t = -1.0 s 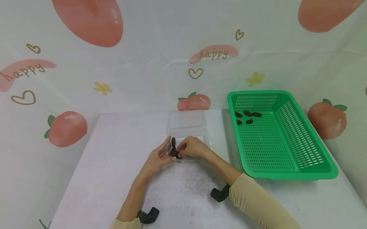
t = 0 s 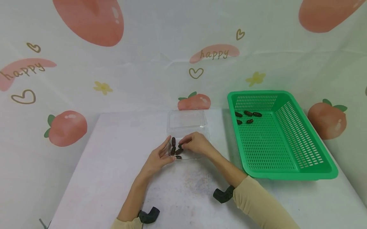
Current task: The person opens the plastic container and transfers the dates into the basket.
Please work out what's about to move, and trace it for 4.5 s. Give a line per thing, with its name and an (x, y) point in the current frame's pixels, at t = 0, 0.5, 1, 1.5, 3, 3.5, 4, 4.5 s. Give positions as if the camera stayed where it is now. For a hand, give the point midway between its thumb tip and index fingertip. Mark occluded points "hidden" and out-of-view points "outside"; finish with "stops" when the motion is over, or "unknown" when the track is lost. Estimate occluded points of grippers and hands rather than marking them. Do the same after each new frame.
dark brown date: (180, 146) (184, 141) (194, 136) (207, 132) (242, 114) (249, 111) (255, 110) (257, 114)
right hand: (179, 146) (182, 142) (194, 136) (207, 132) (242, 112) (250, 109) (256, 110) (260, 114)

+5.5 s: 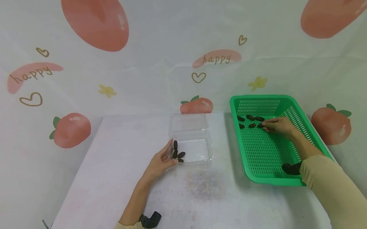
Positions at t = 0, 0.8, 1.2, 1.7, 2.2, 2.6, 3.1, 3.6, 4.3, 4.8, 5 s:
right hand: (263, 123) (265, 123) (263, 116) (247, 113) (228, 116) (212, 122) (192, 125) (182, 138) (183, 150) (182, 154) (182, 155)

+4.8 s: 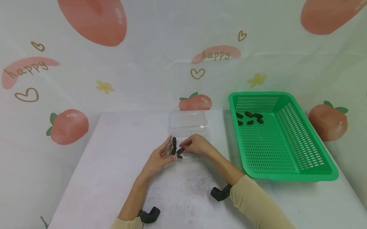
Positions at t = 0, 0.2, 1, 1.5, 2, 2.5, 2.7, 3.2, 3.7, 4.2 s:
dark brown date: (180, 151) (180, 151) (179, 151) (180, 148) (182, 140) (191, 132) (194, 130) (206, 121) (223, 110) (236, 105)
right hand: (181, 151) (181, 151) (179, 152) (179, 149) (181, 141) (190, 133) (194, 130) (206, 120) (223, 110) (236, 105)

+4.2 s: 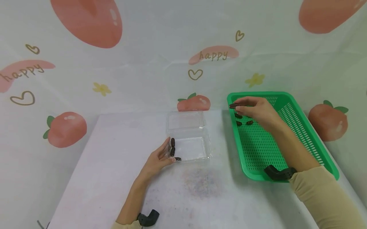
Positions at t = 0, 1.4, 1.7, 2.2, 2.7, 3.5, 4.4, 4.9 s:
dark brown date: (234, 106) (246, 118) (246, 124) (245, 128) stops
right hand: (234, 106) (248, 119) (247, 125) (247, 128) (247, 129) (245, 119) (222, 129) (207, 138)

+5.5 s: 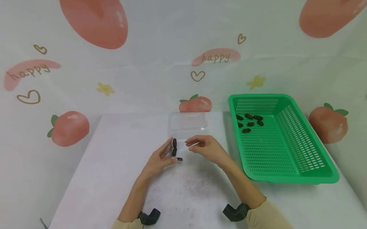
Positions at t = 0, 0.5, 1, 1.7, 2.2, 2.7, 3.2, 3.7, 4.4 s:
dark brown date: (179, 159) (179, 159) (179, 159) (176, 157) (178, 151) (181, 144) (194, 139) (215, 133) (244, 131)
right hand: (186, 147) (180, 152) (176, 156) (176, 160) (176, 153) (181, 145) (194, 138) (216, 133) (246, 129)

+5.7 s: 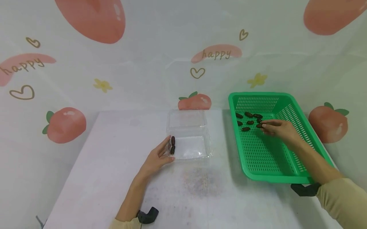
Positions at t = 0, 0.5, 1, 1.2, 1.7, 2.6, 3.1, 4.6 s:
right hand: (263, 125) (263, 128) (262, 129) (262, 128) (267, 122) (243, 127) (225, 127) (179, 142)

